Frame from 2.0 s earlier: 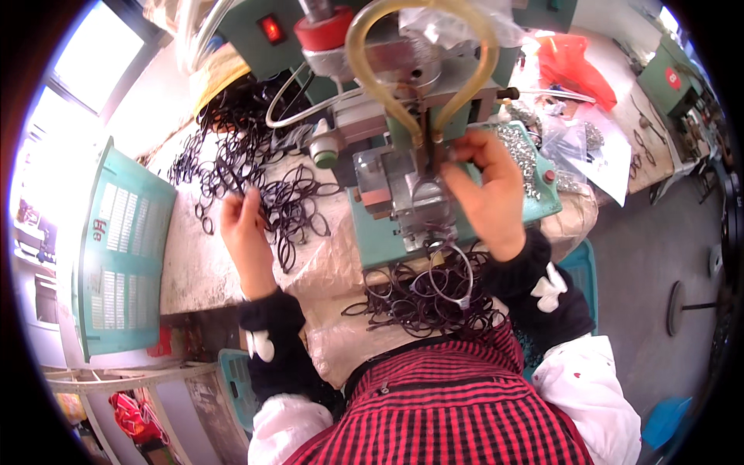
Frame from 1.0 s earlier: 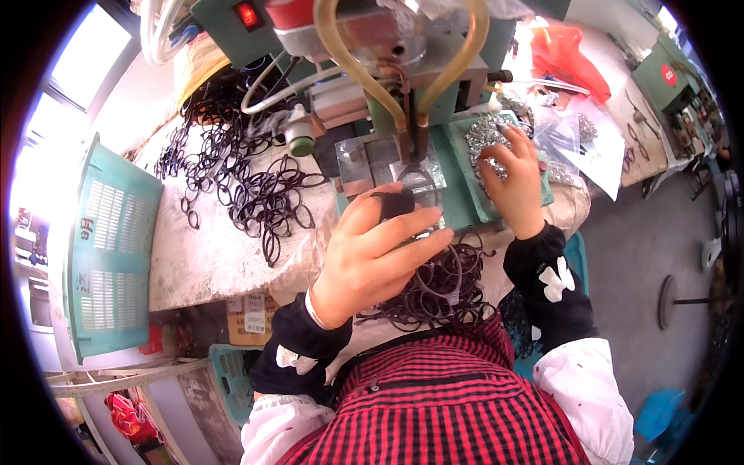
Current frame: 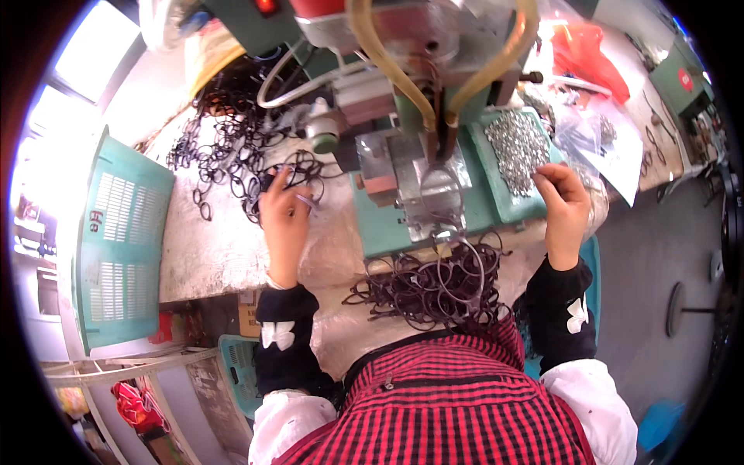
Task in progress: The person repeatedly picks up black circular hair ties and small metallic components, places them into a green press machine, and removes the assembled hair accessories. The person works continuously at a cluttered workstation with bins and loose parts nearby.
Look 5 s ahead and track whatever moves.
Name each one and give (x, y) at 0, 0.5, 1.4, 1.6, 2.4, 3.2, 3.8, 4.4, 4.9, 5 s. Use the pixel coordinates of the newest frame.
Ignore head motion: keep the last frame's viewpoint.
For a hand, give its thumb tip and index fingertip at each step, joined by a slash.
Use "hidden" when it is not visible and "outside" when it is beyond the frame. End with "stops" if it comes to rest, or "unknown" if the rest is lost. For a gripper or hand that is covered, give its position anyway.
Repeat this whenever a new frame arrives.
black eyeglass frame: (285, 192) (276, 199) (239, 147) (251, 182) (453, 231) (453, 231) hidden hidden hidden hidden
black eyeglass frame: hidden hidden hidden hidden hidden (280, 212) (282, 217) (296, 198) (451, 231) (452, 230)
left hand: (299, 192)/(301, 186) (282, 185)/(283, 167) (252, 101)/(285, 110) (272, 151)/(323, 155) (408, 252)/(393, 235) (287, 202)/(285, 201) (268, 195)/(280, 188) (307, 187)/(352, 185) (457, 204)/(477, 238) (461, 207)/(481, 241)
right hand: (538, 179)/(540, 172) (455, 154)/(470, 120) (435, 156)/(460, 111) (446, 179)/(464, 113) (516, 150)/(520, 144) (539, 170)/(538, 162) (450, 155)/(462, 117) (468, 167)/(469, 112) (514, 152)/(517, 150) (495, 138)/(496, 133)

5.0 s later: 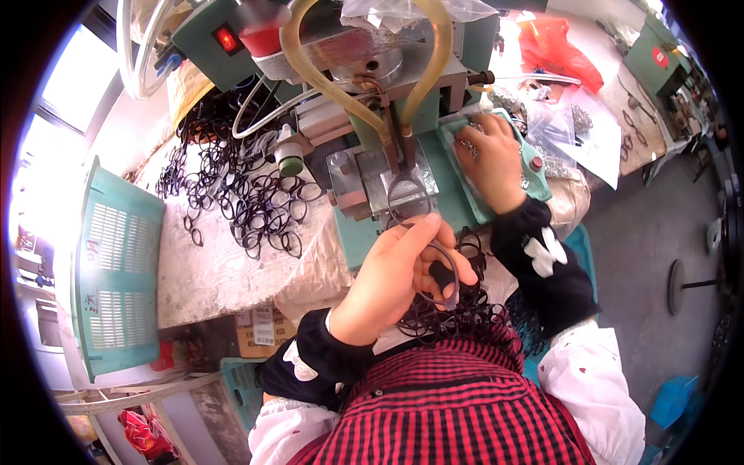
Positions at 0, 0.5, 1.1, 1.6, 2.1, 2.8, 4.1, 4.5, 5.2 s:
black eyeglass frame: hidden hidden (258, 227) (223, 242) (426, 243) (431, 236) hidden hidden hidden
black eyeglass frame: hidden hidden hidden hidden hidden hidden (231, 227) (421, 248) (421, 240)
left hand: (429, 215)/(452, 246) (220, 267)/(221, 265) (248, 219)/(254, 206) (209, 229)/(225, 154) (426, 253)/(445, 243) (292, 282)/(273, 268) (228, 236)/(230, 207) (411, 257)/(433, 241) (265, 278)/(256, 268)
right hand: (464, 144)/(465, 139) (506, 145)/(504, 137) (475, 180)/(471, 167) (405, 169)/(423, 125) (488, 164)/(490, 151) (533, 153)/(524, 146) (410, 169)/(419, 136) (477, 162)/(477, 148) (503, 158)/(501, 150)

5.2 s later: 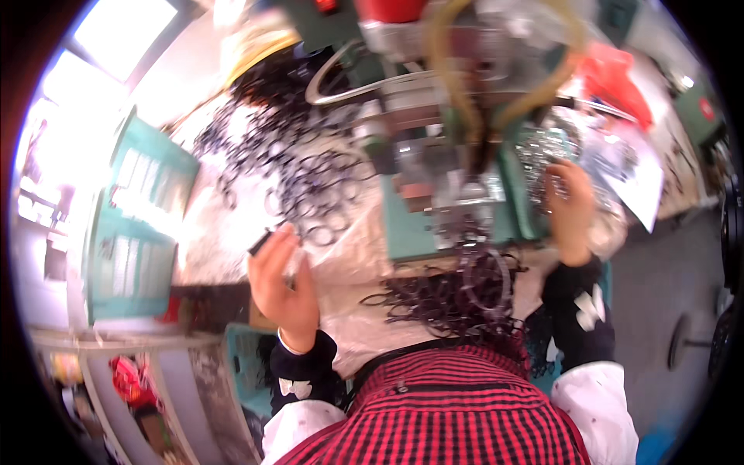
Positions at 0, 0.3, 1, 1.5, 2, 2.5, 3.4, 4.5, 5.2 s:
black eyeglass frame: hidden hidden (291, 214) (363, 270) (478, 245) (479, 241) (479, 241) hidden hidden
black eyeglass frame: hidden hidden hidden hidden (312, 235) (312, 235) (304, 204) (475, 245) (478, 240)
left hand: (306, 251)/(300, 239) (256, 238)/(253, 230) (286, 200)/(281, 199) (327, 223)/(376, 249) (481, 216)/(497, 249) (458, 352)/(440, 319) (294, 204)/(293, 200) (459, 255)/(485, 248) (318, 195)/(310, 189)
right hand: (556, 177)/(556, 168) (562, 167)/(561, 157) (491, 168)/(499, 142) (482, 183)/(498, 133) (540, 181)/(544, 177) (550, 163)/(551, 156) (491, 170)/(500, 143) (524, 150)/(525, 145) (541, 158)/(541, 148)

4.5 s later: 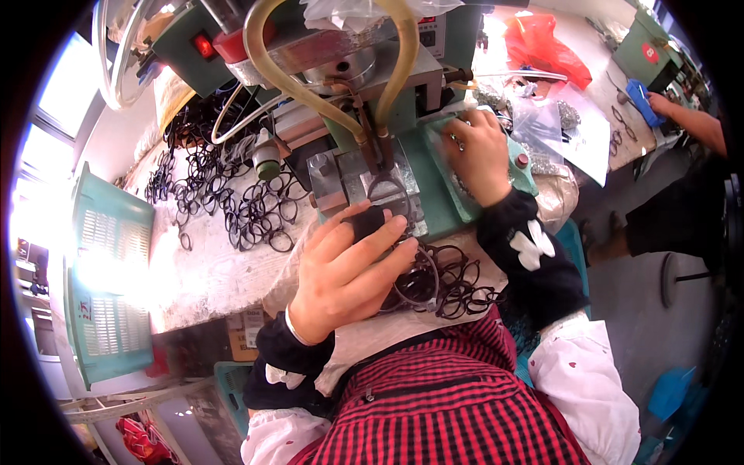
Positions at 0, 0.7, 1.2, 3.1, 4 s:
black eyeglass frame: hidden (268, 232) (247, 237) (415, 239) hidden
left hand: (390, 255)/(410, 244) (262, 223)/(254, 218) (235, 225)/(235, 218) (230, 233)/(228, 227) (186, 241)/(185, 212)
right hand: (451, 136)/(451, 131) (467, 140)/(466, 130) (418, 159)/(414, 148) (489, 148)/(487, 139) (394, 169)/(405, 122)

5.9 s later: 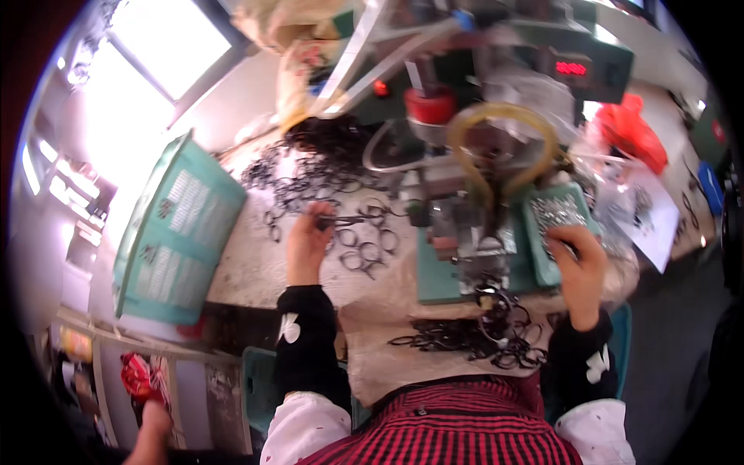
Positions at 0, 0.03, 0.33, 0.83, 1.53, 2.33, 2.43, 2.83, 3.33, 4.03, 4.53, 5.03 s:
black eyeglass frame: (331, 220) (330, 220) (320, 213) (305, 147) (497, 292) (507, 292) (509, 292) (509, 292) (509, 292) hidden hidden hidden
black eyeglass frame: hidden hidden hidden hidden hidden hidden (379, 267) (368, 262) (360, 250) (381, 217) (496, 285) (497, 289)
left hand: (314, 210)/(322, 206) (308, 210)/(317, 204) (302, 209)/(308, 194) (284, 147)/(291, 133) (490, 289)/(501, 283) (500, 300)/(510, 283) (443, 295)/(447, 281) (366, 269)/(361, 269) (338, 231)/(345, 246) (374, 190)/(403, 214) (532, 334)/(509, 324) (521, 337)/(506, 328)
right hand: (563, 249)/(563, 238) (552, 246)/(553, 230) (510, 231)/(522, 198) (545, 251)/(550, 227) (573, 231)/(576, 229) (561, 222)/(561, 216) (572, 225)/(572, 219) (564, 228)/(565, 219) (563, 256)/(565, 247) (509, 242)/(519, 201) (570, 237)/(575, 232) (547, 205)/(547, 200)

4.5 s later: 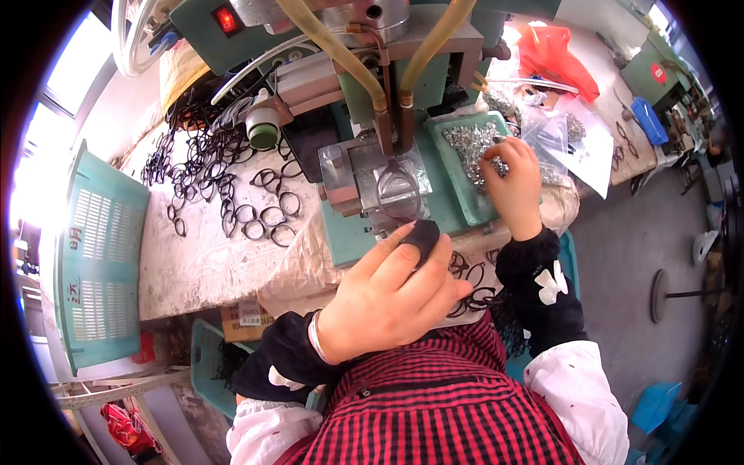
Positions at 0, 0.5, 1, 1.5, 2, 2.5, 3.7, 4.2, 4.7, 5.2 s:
black eyeglass frame: hidden hidden (267, 233) (265, 228) (204, 208) (411, 250) (417, 237) (417, 237) hidden hidden
black eyeglass frame: hidden hidden hidden hidden hidden (261, 213) (260, 211) (257, 231) (237, 170) (413, 247)
left hand: (464, 283)/(432, 277) (452, 288)/(429, 282) (207, 227)/(203, 220) (271, 234)/(263, 229) (207, 217)/(212, 195) (392, 246)/(415, 238) (260, 207)/(254, 214) (256, 211)/(251, 223) (224, 191)/(227, 150) (398, 252)/(427, 242)
right hand: (489, 162)/(494, 156) (455, 131)/(455, 125) (491, 145)/(490, 138) (499, 181)/(500, 173) (412, 161)/(423, 124) (474, 168)/(473, 154) (485, 159)/(485, 149) (433, 160)/(435, 136) (404, 163)/(413, 122) (487, 165)/(489, 156)

